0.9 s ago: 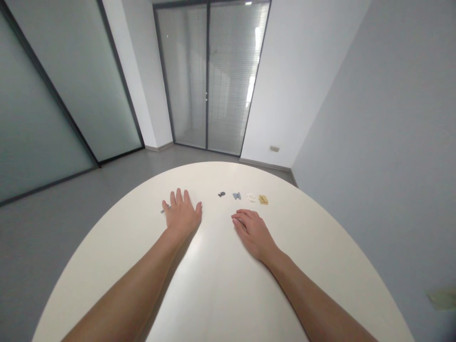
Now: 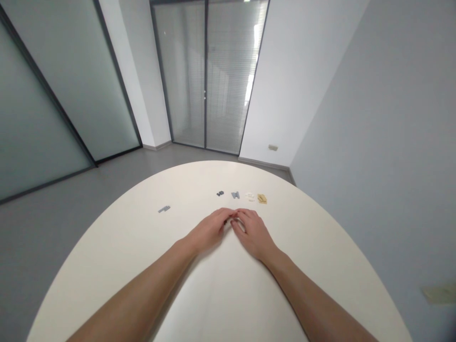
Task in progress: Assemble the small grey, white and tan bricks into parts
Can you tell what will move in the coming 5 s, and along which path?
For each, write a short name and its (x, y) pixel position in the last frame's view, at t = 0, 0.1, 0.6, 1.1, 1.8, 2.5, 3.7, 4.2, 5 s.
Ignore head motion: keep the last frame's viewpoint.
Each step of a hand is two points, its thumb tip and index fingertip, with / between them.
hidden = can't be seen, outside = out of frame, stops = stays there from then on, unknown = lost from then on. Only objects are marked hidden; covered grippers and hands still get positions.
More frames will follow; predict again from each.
small dark grey brick piece: hidden (227, 223) (228, 221) (231, 215) stops
left hand: (223, 224)/(238, 216) (224, 224)/(240, 215) (224, 222)/(233, 211) (227, 220)/(231, 217) (225, 219)/(229, 220) (228, 220)/(234, 215) stops
right hand: (233, 221)/(231, 218) (234, 223)/(231, 218) (231, 225)/(230, 224) (236, 217)/(232, 216) (235, 218)/(231, 215) (236, 217)/(232, 206) stops

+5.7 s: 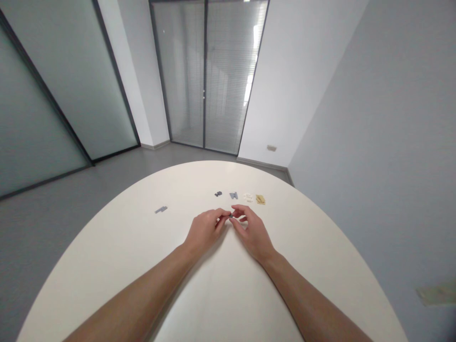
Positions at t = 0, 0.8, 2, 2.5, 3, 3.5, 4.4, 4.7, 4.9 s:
right hand: (233, 219)/(232, 208) (234, 219)/(231, 210) (234, 221)/(230, 212) (234, 220)/(230, 211) (234, 218)/(229, 214) stops

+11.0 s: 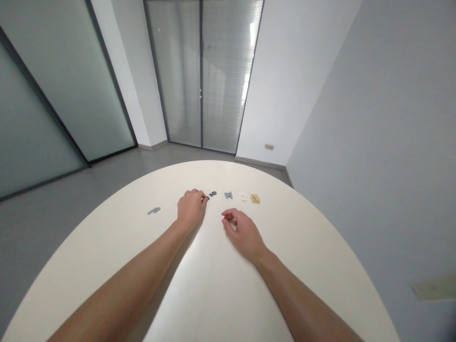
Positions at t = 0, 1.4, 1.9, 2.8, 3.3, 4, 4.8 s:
small light grey brick strip: (157, 210) hidden (205, 214) (218, 221) (220, 216) stops
left hand: (205, 198)/(205, 200) (202, 210)/(201, 201) (200, 219)/(210, 205) (215, 222)/(222, 213) (217, 220)/(220, 218) stops

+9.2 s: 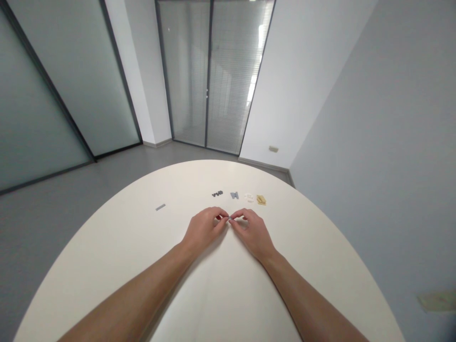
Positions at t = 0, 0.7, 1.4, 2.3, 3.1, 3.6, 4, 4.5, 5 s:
small light grey brick strip: (229, 218) (229, 218) (228, 218) (228, 217) (228, 218) (228, 218) (228, 216) (226, 206) (230, 197)
right hand: (232, 220)/(232, 220) (233, 221)/(231, 219) (233, 221)/(230, 218) (233, 220)/(229, 218) (236, 221)/(231, 220) (237, 222)/(230, 221) (235, 225)/(228, 220) (231, 220)/(227, 207) (232, 198)/(230, 199)

